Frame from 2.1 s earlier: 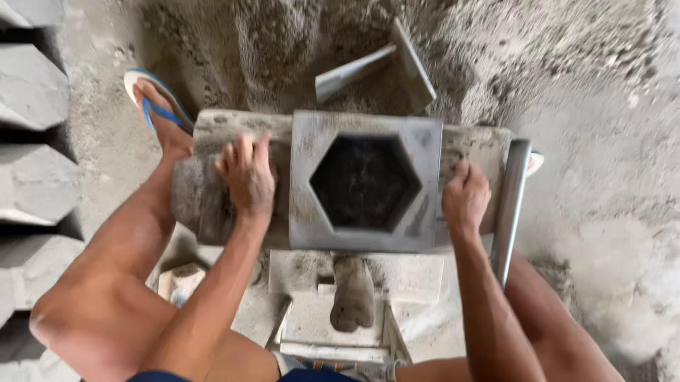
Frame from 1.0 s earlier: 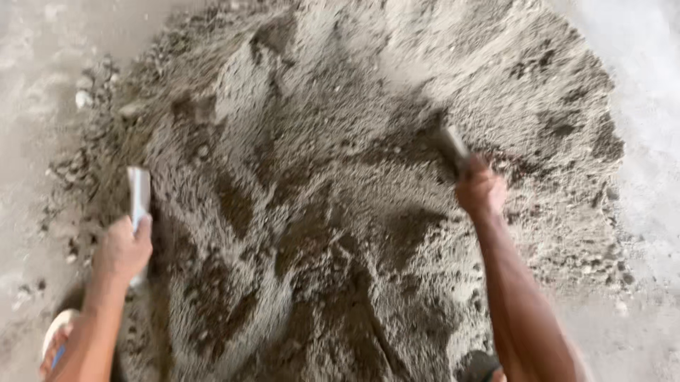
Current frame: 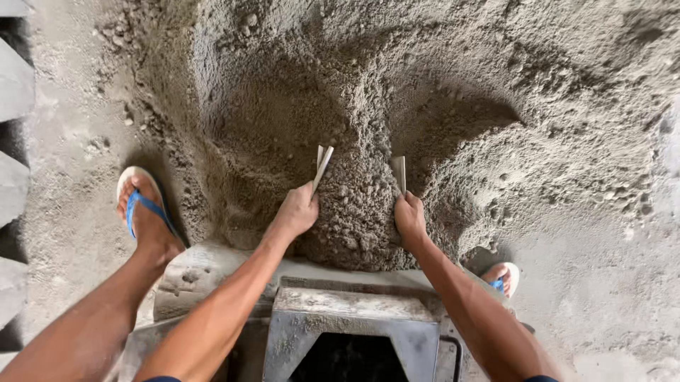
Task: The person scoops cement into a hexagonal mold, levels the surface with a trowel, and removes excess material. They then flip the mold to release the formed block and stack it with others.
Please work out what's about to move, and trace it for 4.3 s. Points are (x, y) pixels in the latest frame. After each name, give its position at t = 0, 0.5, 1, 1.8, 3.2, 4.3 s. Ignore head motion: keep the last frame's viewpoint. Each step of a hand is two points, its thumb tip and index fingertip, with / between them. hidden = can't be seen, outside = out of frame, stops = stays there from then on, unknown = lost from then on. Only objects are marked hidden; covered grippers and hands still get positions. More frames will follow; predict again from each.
pale metal scraper plate: (321, 172) (336, 222) outside outside (260, 272) outside
gray metal scraper plate: (399, 177) (471, 240) (455, 351) outside (370, 282) outside
left hand: (314, 199)/(317, 193) (329, 274)/(321, 236) outside/(316, 377) outside (254, 294)/(250, 241) outside
right hand: (402, 205)/(399, 202) (449, 281)/(446, 251) outside outside (371, 283)/(374, 278) outside

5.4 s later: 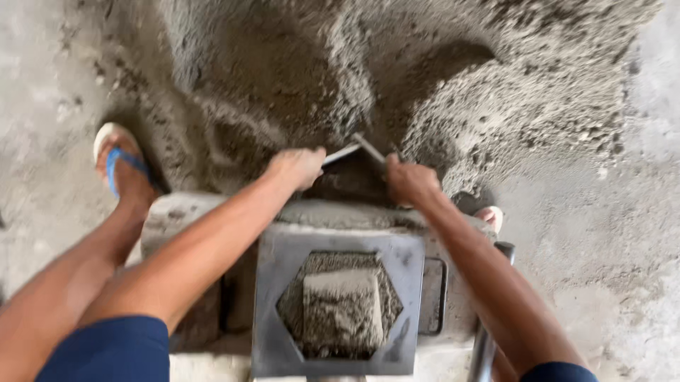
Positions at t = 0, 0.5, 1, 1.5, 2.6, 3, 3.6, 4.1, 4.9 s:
pale metal scraper plate: (339, 156) (321, 155) stops
gray metal scraper plate: (371, 150) (392, 158) stops
steel pipe: (489, 324) (489, 324) (489, 324) (489, 324) (525, 367) outside outside outside (426, 326)
light wooden hexagonal tamper: hidden hidden outside outside (364, 349) (335, 378) outside (334, 372) (346, 354)
left hand: (322, 178)/(317, 165) (47, 265)/(68, 244) (146, 375)/(118, 364) outside (396, 355)/(393, 327) (326, 365)/(317, 317) (301, 363)/(293, 340) (304, 346)/(296, 326) (366, 360)/(362, 323)
right hand: (390, 192)/(394, 178) (110, 276)/(107, 257) outside outside (542, 348)/(513, 352) outside outside outside outside/(469, 364)

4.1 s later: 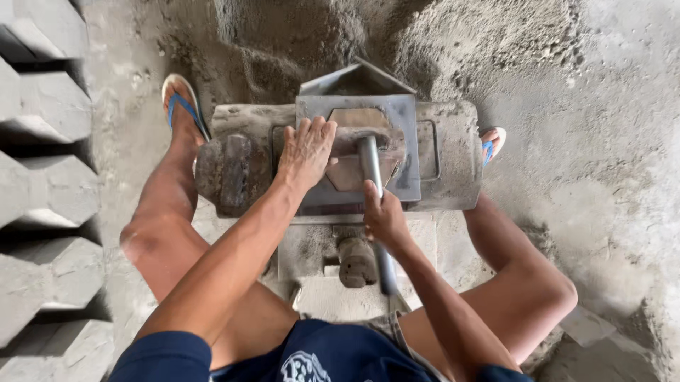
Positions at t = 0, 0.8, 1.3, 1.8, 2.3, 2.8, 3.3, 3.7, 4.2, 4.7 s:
steel pipe: (378, 212) (425, 169) stops
light wooden hexagonal tamper: (357, 146) (364, 142) (117, 203) (160, 329) (117, 310) hidden hidden hidden hidden hidden
flat rectangular metal trowel blade: (582, 325) (582, 325) hidden hidden hidden hidden (558, 302) (507, 309) (523, 311) (648, 243)
left hand: (336, 166)/(328, 142) (380, 168)/(373, 135) (191, 187)/(148, 156) (192, 314)/(158, 307) (251, 167)/(227, 138) (384, 117)/(372, 81) (644, 276)/(628, 272) (651, 306)/(627, 301) (657, 291)/(632, 283) (613, 179)/(601, 165)
right hand: (371, 189)/(367, 215) (447, 175)/(455, 167) (174, 162)/(170, 148) (132, 329)/(146, 306) (367, 178)/(389, 156) (450, 147)/(446, 122) (570, 318)/(571, 319) (519, 314)/(515, 327) (534, 316)/(532, 322) (618, 258)/(631, 262)

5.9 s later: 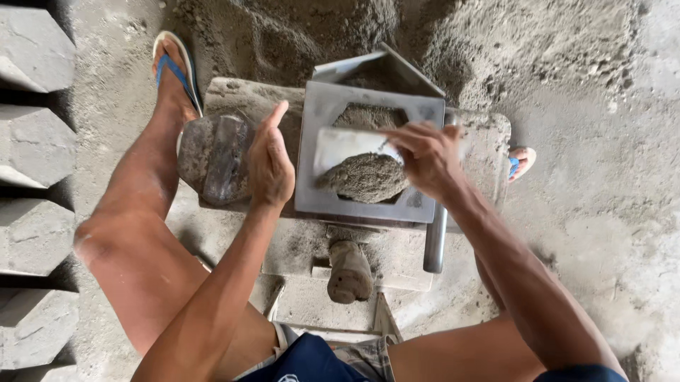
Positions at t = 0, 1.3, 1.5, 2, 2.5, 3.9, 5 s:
dark hexagonal tamper with handle: (220, 159) (220, 159) (220, 159) (220, 159) (220, 159) (232, 157) (381, 158)
flat rectangular metal trowel blade: (359, 152) (402, 166) (448, 160) (338, 151) (679, 332) hidden hidden
left hand: (271, 138)/(286, 108) (351, 132)/(350, 103) (350, 135)/(345, 104) (298, 109)/(337, 77) outside (260, 155)/(219, 157) (416, 184)/(400, 155)
right hand: (398, 143)/(381, 138) (404, 173)/(418, 170) (461, 176)/(474, 159) (350, 172)/(355, 158) outside (316, 180)/(303, 158) (472, 210)/(466, 208)

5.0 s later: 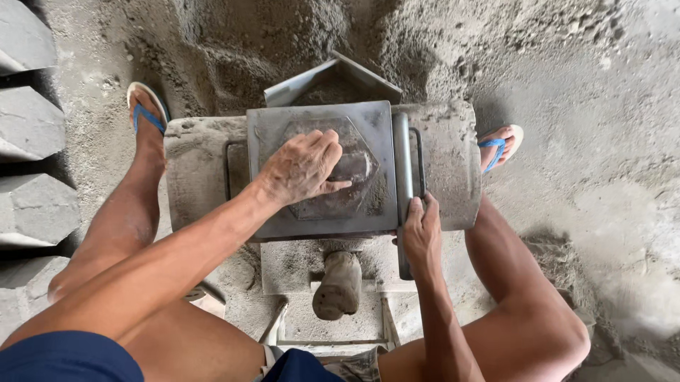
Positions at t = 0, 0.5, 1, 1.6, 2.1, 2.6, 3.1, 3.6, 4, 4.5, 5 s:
steel pipe: (405, 193) (404, 211) (367, 134) (336, 205) (338, 222) (328, 158) (344, 180) (334, 224) (332, 220) (316, 220) (329, 228)
left hand: (350, 192)/(328, 165) (359, 193)/(346, 135) (309, 236)/(277, 152) (311, 239)/(273, 159) (316, 241)/(274, 158) (312, 237)/(272, 158) stops
right hand: (426, 206)/(427, 203) (425, 215)/(434, 196) (339, 216)/(367, 169) (318, 181)/(320, 211) (308, 203)/(321, 227) (307, 168)/(313, 212) (311, 217)/(318, 233) (326, 206)/(323, 232) (318, 205)/(321, 232) (305, 203)/(309, 237) (325, 210)/(319, 240)

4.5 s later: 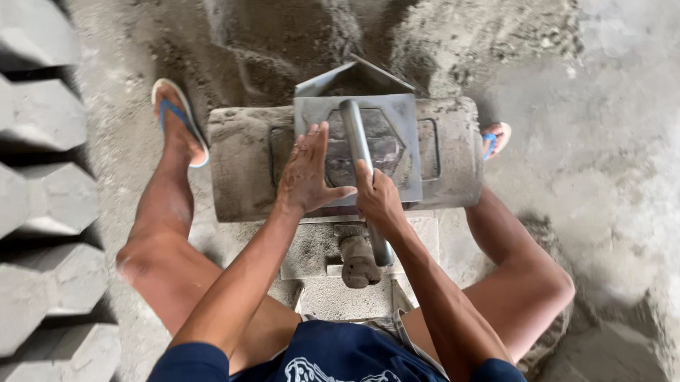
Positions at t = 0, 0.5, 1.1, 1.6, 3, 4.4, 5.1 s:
metal mold with hexagonal cavity: (357, 152) (357, 152) (357, 152) (351, 154) (374, 286) (357, 247) (357, 247)
steel pipe: (365, 183) (375, 190) (484, 142) (477, 163) stops
dark hexagonal tamper with handle: (356, 149) (357, 147) (352, 152) (352, 152) (373, 289) (371, 281) (227, 167)
left hand: (361, 195)/(328, 132) (363, 194)/(328, 129) (483, 124)/(478, 115) (270, 130)/(270, 145) (291, 257)/(297, 273) (385, 317)/(377, 286) (245, 168)/(220, 169)
right hand: (360, 166)/(358, 199) (375, 173)/(365, 202) (472, 157)/(490, 164) (421, 119)/(419, 120) (451, 253)/(444, 249) (394, 312)/(392, 287) (241, 154)/(227, 152)

